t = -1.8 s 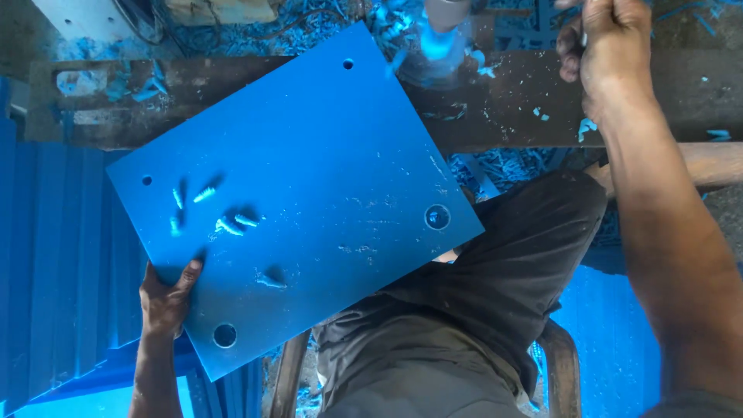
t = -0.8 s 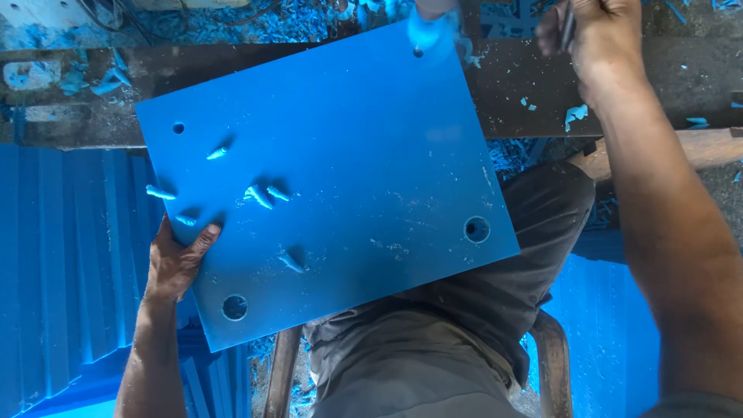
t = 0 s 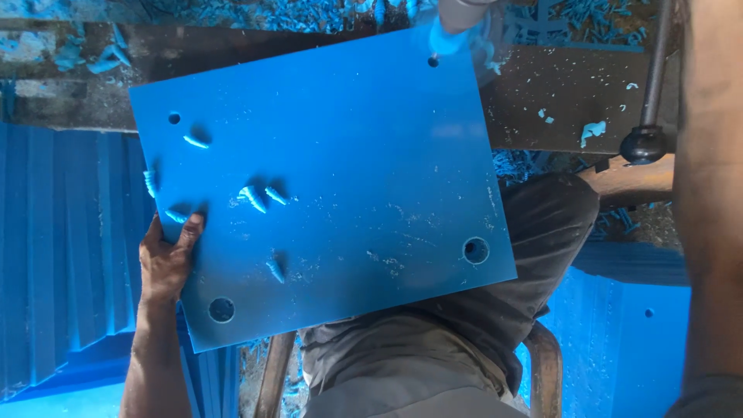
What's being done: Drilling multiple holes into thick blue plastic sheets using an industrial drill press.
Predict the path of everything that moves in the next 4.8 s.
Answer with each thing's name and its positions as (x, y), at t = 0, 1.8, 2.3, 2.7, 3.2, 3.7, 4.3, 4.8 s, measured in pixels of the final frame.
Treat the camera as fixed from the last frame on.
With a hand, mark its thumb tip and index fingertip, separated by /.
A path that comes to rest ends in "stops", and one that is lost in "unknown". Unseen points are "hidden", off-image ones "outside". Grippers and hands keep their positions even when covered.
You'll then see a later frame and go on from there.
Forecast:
blue plastic sheet with corner holes: (325, 186) (326, 192) (328, 187) (327, 185) (326, 185) (326, 181) (325, 198) (317, 199)
black drill press feed handle: (656, 70) hidden hidden hidden hidden hidden outside outside
left hand: (199, 218)/(184, 205) (208, 224)/(143, 202) (346, 43)/(353, 11) (349, 24)/(343, 36) (343, 24)/(337, 36) (342, 16)/(333, 21) (338, 18)/(327, 40) (338, 24)/(325, 39)

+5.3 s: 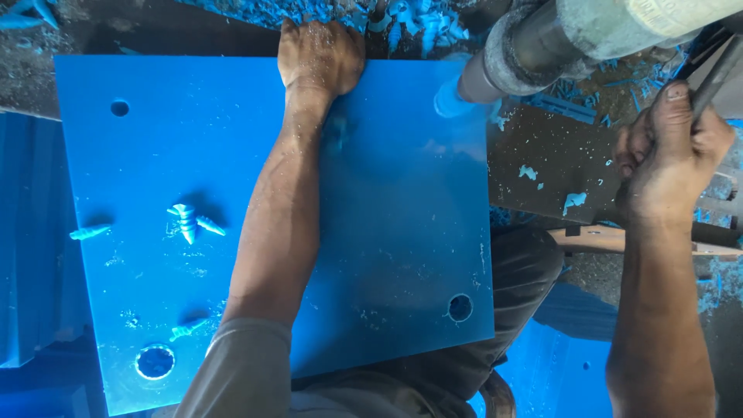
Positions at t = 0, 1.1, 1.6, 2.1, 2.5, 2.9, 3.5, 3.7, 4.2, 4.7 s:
blue plastic sheet with corner holes: (288, 211) (289, 219) (291, 217) (293, 217) (291, 217) (292, 221) (297, 221) stops
black drill press feed handle: (711, 81) (706, 79) (707, 77) (711, 74) (713, 75) (708, 73) (720, 65) (722, 59) (720, 53) (712, 57)
right hand: (673, 97)/(653, 148) (670, 87)/(647, 135) (668, 79)/(643, 130) (670, 76)/(642, 120) (674, 74)/(650, 122) (675, 72)/(650, 121) (682, 61)/(651, 104) (690, 52)/(654, 94) (696, 43)/(658, 80) (698, 32)/(656, 72)

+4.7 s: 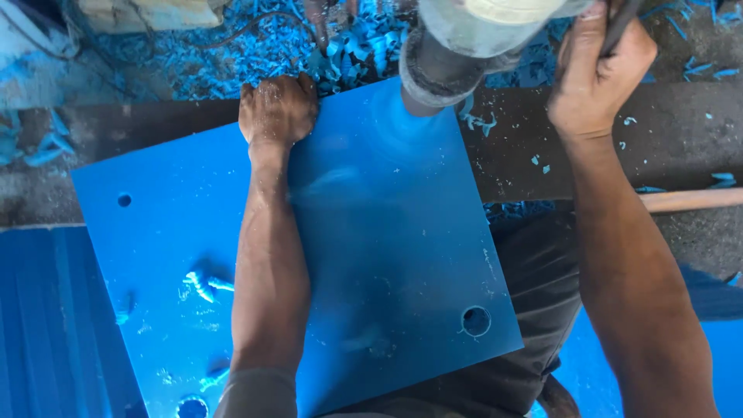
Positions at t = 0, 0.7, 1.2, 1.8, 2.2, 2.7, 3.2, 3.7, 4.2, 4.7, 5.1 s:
blue plastic sheet with corner holes: (304, 255) (303, 259) (303, 259) (303, 260) (305, 264) (307, 271) (308, 272) (309, 271) (309, 263) stops
black drill press feed handle: (621, 21) (610, 42) (669, 40) (647, 32) (637, 31) (629, 34) (608, 21) (613, 9) (605, 50) stops
left hand: (304, 77)/(294, 96) (304, 92)/(297, 97) (304, 95)/(296, 92) (305, 97)/(296, 102) (308, 99)/(299, 104) (311, 103)/(301, 109) (309, 100)/(299, 115) (309, 107)/(301, 112) (311, 91)/(301, 105) stops
right hand: (594, 3)/(577, 47) (587, 11)/(574, 61) (600, 10)/(583, 60) (584, 8)/(569, 53) outside/(573, 42) (597, 4)/(575, 20) (562, 10)/outside (537, 11)/outside (422, 169)/(467, 130) (430, 150)/(458, 122) (449, 217)/(449, 210)

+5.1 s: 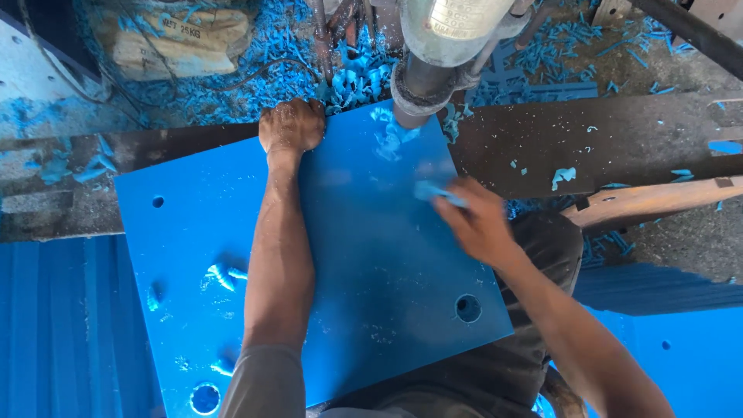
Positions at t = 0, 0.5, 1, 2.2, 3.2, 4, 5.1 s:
right hand: (438, 196)/(438, 190) (397, 144)/(415, 102) (477, 173)/(480, 166) (421, 142)/(427, 141) (419, 137)/(428, 132) (421, 130)/(429, 125) (516, 146)/(527, 132)

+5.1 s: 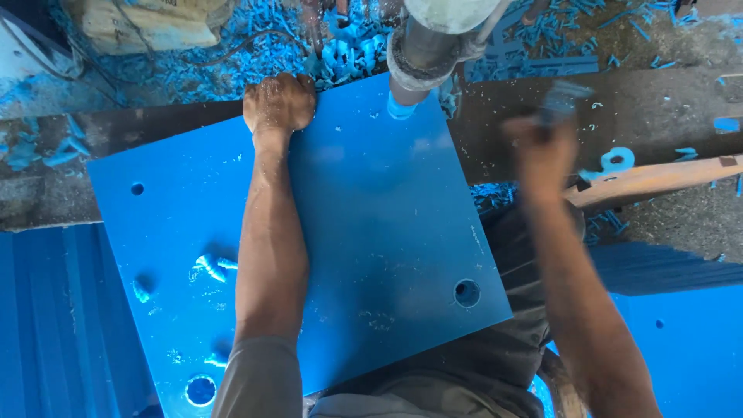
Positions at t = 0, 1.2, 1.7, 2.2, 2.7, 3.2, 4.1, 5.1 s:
clump of blue plastic shavings: hidden hidden hidden hidden hidden hidden (567, 88) (539, 97)
right hand: (519, 132)/(530, 117) (446, 132)/(449, 119) (419, 122)/(434, 84) (426, 111)/(430, 106) (423, 111)/(424, 98) (417, 111)/(425, 87) (555, 105)/(525, 110) (424, 106)/(431, 100)

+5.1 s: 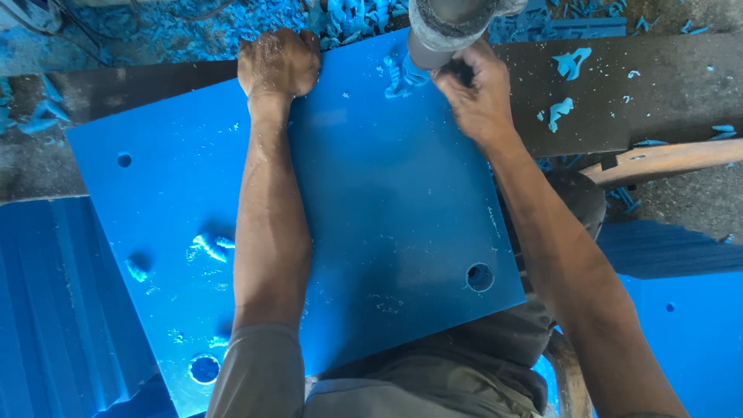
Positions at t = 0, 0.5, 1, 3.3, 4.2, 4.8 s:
blue plastic sheet with corner holes: (311, 212) (308, 213) (306, 214) (300, 222) (317, 244) (313, 268)
black drill press feed handle: hidden hidden hidden (664, 10) (646, 25) (648, 38)
left hand: (305, 34)/(294, 59) (301, 31)/(292, 58) (298, 35)/(288, 55) (297, 43)/(289, 62) (540, 328)/(511, 313) outside
right hand: (435, 74)/(443, 66) (662, 85)/(647, 78) (438, 69)/(444, 46) outside outside/(624, 36) (670, 1)/(647, 41)

